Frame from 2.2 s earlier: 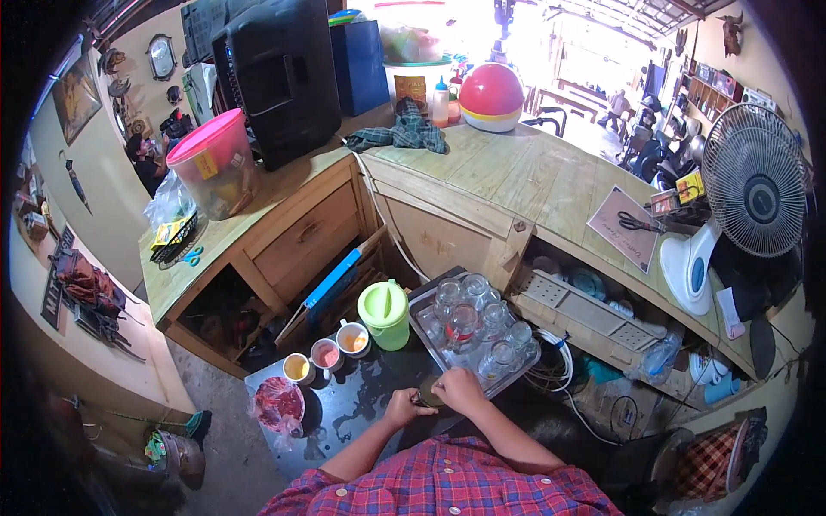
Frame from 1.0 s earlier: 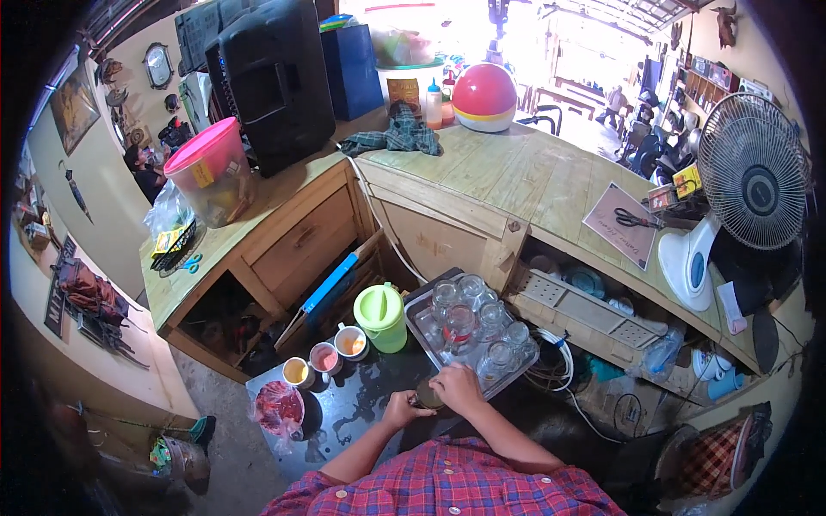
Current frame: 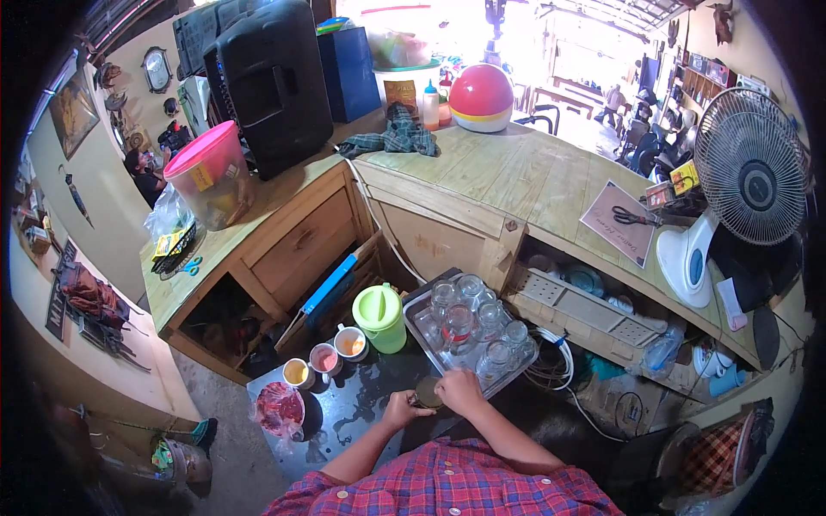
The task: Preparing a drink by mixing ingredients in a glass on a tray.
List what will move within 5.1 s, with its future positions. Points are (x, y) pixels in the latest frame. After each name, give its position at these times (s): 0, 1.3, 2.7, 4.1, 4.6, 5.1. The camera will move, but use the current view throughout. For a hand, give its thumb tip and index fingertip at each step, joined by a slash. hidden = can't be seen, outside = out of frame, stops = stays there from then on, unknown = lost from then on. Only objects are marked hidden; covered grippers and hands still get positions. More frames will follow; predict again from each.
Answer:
glass mug of greenish drink: (429, 393) (328, 445) hidden (308, 444) stops
metal spoon: hidden (451, 388) (541, 388) hidden (448, 374) (466, 389)
empty clear glass mug: (515, 333) (515, 333) (521, 347) (412, 385) stops
left hand: (433, 412)/(424, 401) (345, 458)/(333, 447) (514, 357)/(520, 334) (363, 391)/(354, 390) (288, 394)/(282, 395) (296, 414)/(282, 414)
right hand: (436, 388)/(439, 387) (472, 384)/(471, 385) (530, 410)/(533, 404) (404, 402)/(424, 372) (425, 412)/(450, 370) (447, 397)/(464, 372)

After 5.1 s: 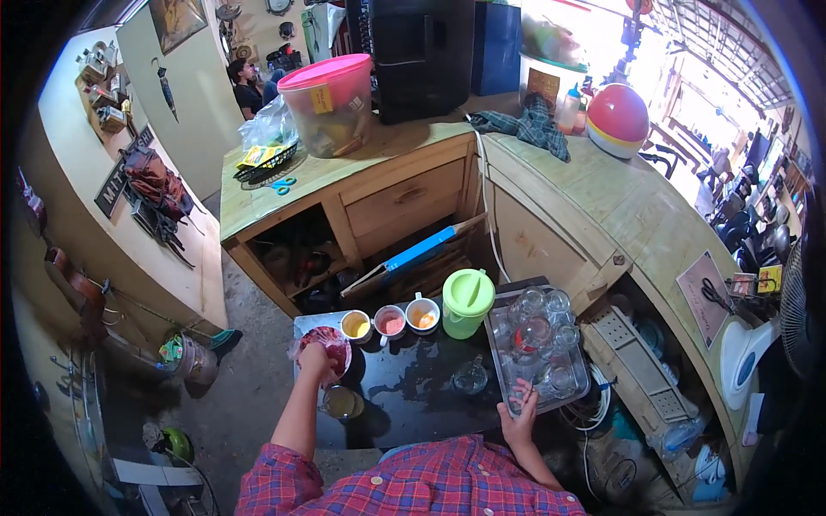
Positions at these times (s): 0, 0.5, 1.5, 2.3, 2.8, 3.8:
metal spoon: (516, 401) (531, 388) (509, 381) stops
plastic pouch of red syrup: (325, 351) (361, 336) (481, 372) (483, 355) (483, 357) (319, 344)
left hand: (336, 362)/(320, 356) (351, 328)/(341, 314) (490, 378)/(489, 361) (491, 357)/(482, 344) (493, 358)/(485, 347) (355, 349)/(340, 334)
right hand: (497, 403)/(521, 384) (533, 388)/(528, 399) (512, 396)/(498, 410) (512, 395)/(500, 412) (518, 394)/(506, 413) (510, 394)/(502, 402)

